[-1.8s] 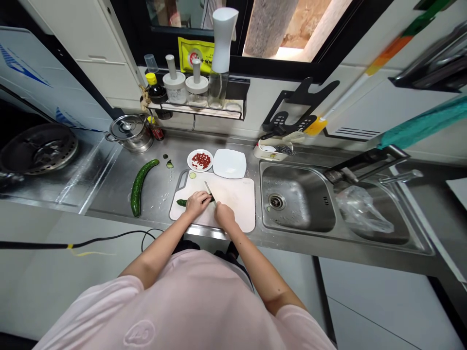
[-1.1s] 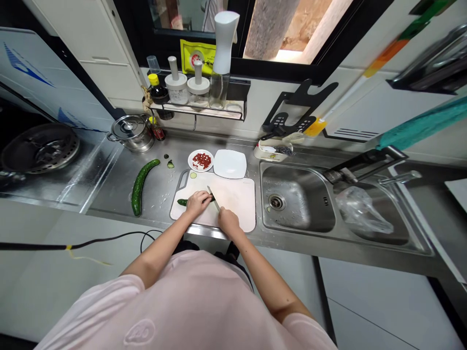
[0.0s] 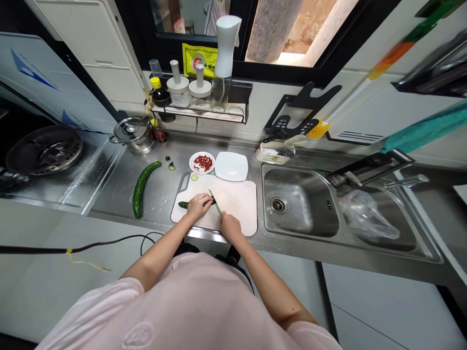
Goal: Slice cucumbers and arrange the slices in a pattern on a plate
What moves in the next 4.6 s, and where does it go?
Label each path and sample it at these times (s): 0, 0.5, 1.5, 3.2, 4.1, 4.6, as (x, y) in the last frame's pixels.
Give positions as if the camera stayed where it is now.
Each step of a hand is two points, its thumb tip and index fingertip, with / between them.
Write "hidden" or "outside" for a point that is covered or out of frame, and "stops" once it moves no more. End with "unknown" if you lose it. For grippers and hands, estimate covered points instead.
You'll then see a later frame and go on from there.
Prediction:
kitchen knife with black handle: (216, 203) (212, 194) (219, 208) (231, 201) (236, 203) (235, 201)
thin cucumber slice: hidden hidden hidden (208, 188) (198, 178) (198, 178)
left hand: (212, 201)/(214, 201) (211, 201)/(213, 200) (212, 201)/(214, 200) (206, 188)/(206, 187) (196, 178)/(196, 176) (197, 180)/(197, 178)
right hand: (224, 218)/(223, 218) (220, 210)/(218, 209) (226, 222)/(225, 221) (238, 218)/(239, 209) (241, 215)/(240, 212) (239, 217)/(241, 209)

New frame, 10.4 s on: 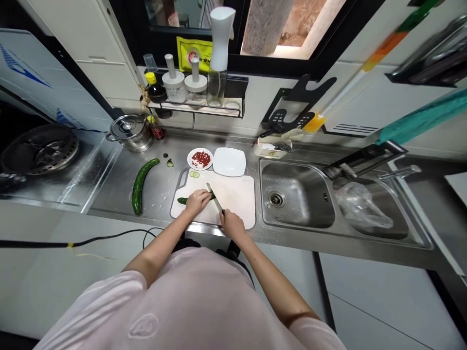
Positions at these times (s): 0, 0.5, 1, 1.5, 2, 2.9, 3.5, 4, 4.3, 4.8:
kitchen knife with black handle: (215, 199) (213, 197) (212, 194) (216, 202) (211, 193) (211, 192) (215, 201) (219, 209) (222, 208) (222, 203)
right hand: (221, 213)/(224, 215) (219, 212)/(222, 213) (218, 210)/(221, 212) (221, 217)/(224, 219) (217, 208)/(220, 210) (216, 208)/(219, 209) (220, 216)/(224, 218) (225, 225)/(228, 228) (229, 224)/(232, 226) (231, 222)/(235, 221)

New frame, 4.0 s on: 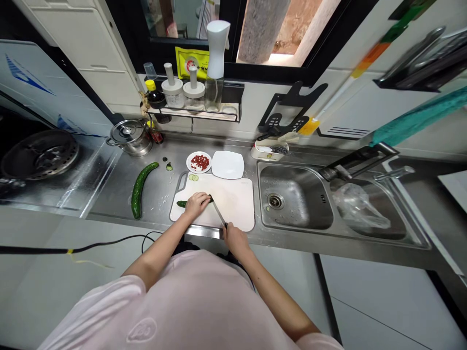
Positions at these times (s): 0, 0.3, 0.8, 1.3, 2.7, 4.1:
kitchen knife with black handle: (218, 212) (221, 211) (221, 206) (225, 210) (229, 202) (216, 198)
thin cucumber slice: hidden hidden (219, 198) (217, 197) (198, 179) (199, 178)
left hand: (209, 200)/(211, 198) (209, 200)/(211, 198) (204, 195)/(204, 193) (219, 199)/(219, 196) (198, 182)/(199, 180) (210, 200)/(211, 199)
right hand: (225, 227)/(228, 230) (228, 226)/(232, 228) (230, 224)/(235, 224) (231, 224)/(236, 223) (238, 220)/(242, 222) (222, 215)/(227, 217)

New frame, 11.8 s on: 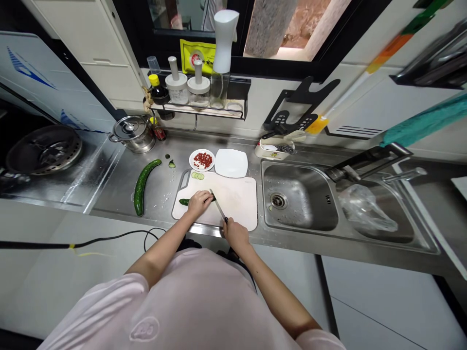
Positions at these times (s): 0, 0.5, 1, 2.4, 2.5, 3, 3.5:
kitchen knife with black handle: (220, 207) (216, 199) (219, 207) (220, 207) (218, 205) (215, 198) (219, 207)
right hand: (225, 223)/(229, 225) (221, 214)/(225, 217) (225, 223)/(229, 225) (225, 223)/(229, 224) (225, 221)/(228, 223) (221, 214)/(225, 216) (225, 222)/(228, 225)

